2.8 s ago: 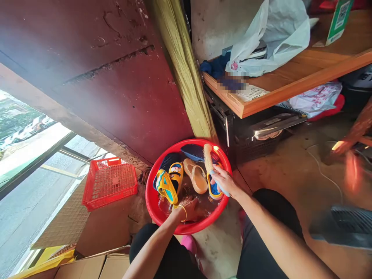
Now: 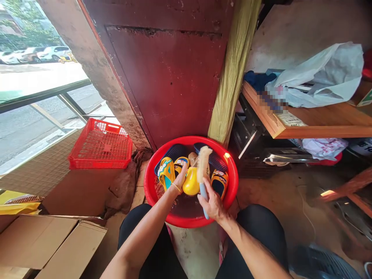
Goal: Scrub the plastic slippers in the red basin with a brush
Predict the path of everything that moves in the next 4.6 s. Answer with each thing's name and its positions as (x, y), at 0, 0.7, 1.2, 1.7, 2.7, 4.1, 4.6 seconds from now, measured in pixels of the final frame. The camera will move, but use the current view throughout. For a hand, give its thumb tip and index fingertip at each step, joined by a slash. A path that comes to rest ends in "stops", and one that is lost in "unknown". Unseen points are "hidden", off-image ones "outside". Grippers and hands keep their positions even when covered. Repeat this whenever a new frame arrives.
scrub brush with blue handle: (203, 174) (206, 169) (192, 178) (190, 174) (220, 164) (233, 155) (203, 169)
yellow clog slipper: (191, 181) (187, 179) (189, 178) (192, 177) (181, 164) (180, 156) (180, 156)
blue slide slipper: (209, 153) (209, 153) (209, 153) (209, 153) (209, 153) (208, 152) (176, 168)
right hand: (202, 194)/(204, 176) (213, 187)/(209, 175) (201, 197)/(195, 184) (204, 194)/(198, 182) (224, 182)/(224, 170) (232, 173)/(232, 163) (208, 186)/(206, 175)

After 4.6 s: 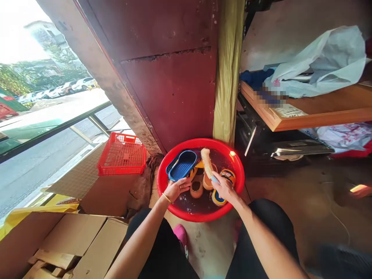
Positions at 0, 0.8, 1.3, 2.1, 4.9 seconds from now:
scrub brush with blue handle: (208, 167) (215, 177) (216, 184) (215, 173) (199, 185)
blue slide slipper: (182, 166) (176, 171) (174, 180) (184, 175) (171, 158)
left hand: (186, 177)/(188, 177) (191, 174)/(193, 175) (194, 181)/(195, 177) (192, 180)/(193, 174) (184, 163)/(190, 163)
right hand: (214, 181)/(211, 172) (221, 188)/(214, 181) (215, 185)/(217, 178) (216, 183)/(217, 174) (207, 200)/(203, 190)

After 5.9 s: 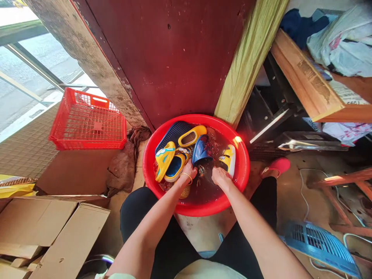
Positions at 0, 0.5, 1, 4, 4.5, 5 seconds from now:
scrub brush with blue handle: (211, 164) (217, 157) (202, 154) (236, 150) (250, 149) (216, 148)
blue slide slipper: (202, 153) (197, 158) (194, 167) (194, 161) (228, 171) (228, 171)
yellow and teal slipper: (164, 160) (164, 160) (164, 160) (164, 160) (166, 157) (177, 152)
left hand: (195, 168)/(195, 161) (195, 169)/(194, 164) (193, 173)/(194, 165) (190, 154)/(194, 155) (172, 167)/(160, 155) (173, 157)/(165, 144)
right hand: (216, 175)/(215, 172) (218, 173)/(218, 162) (207, 171)/(207, 158) (217, 164)/(223, 158) (238, 168)/(246, 161) (215, 167)/(217, 154)

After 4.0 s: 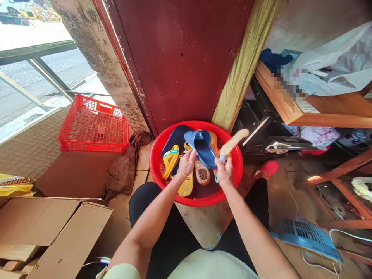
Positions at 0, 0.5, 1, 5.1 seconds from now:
scrub brush with blue handle: (230, 146) (242, 147) (213, 147) (198, 172)
blue slide slipper: (202, 147) (224, 153) stops
yellow and teal slipper: (170, 160) (170, 156) (183, 148) (188, 156)
left hand: (194, 150)/(196, 152) (175, 164)/(164, 154) (180, 151)/(172, 142) (183, 152)/(190, 155)
right hand: (216, 158)/(220, 154) (233, 163)/(239, 157) (214, 163)/(215, 153) (208, 188)/(201, 179)

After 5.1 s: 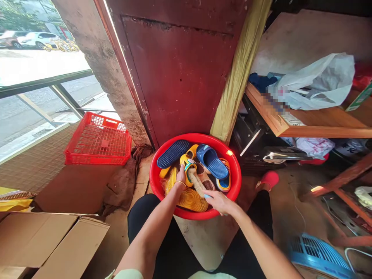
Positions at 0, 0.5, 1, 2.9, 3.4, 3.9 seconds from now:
scrub brush with blue handle: (198, 184) (213, 187) (207, 163) (210, 164) (209, 172) (193, 173)
yellow and teal slipper: (188, 167) (189, 171) (194, 169) (226, 165) stops
beige sandal: (206, 181) (206, 181) (206, 181) hidden (199, 180) (190, 177)
left hand: (183, 164)/(190, 167) (192, 167)/(183, 163) (191, 166)/(194, 169) unknown
right hand: (207, 200)/(201, 191) (223, 207)/(218, 196) (209, 181)/(208, 171) (208, 182)/(207, 176) (212, 191)/(211, 180) (202, 188)/(197, 177)

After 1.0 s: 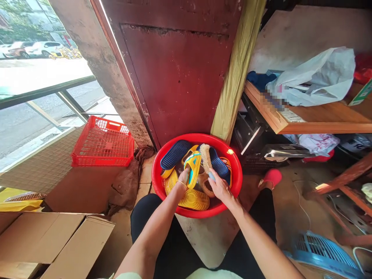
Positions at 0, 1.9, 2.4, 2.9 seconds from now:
scrub brush with blue handle: (206, 161) (210, 161) (209, 169) (193, 170)
yellow and teal slipper: (193, 167) (224, 162) stops
beige sandal: (205, 184) hidden (198, 177) (189, 174)
right hand: (208, 179)/(208, 168) (208, 179)/(207, 173) (212, 188)/(211, 177) (202, 185)/(198, 175)

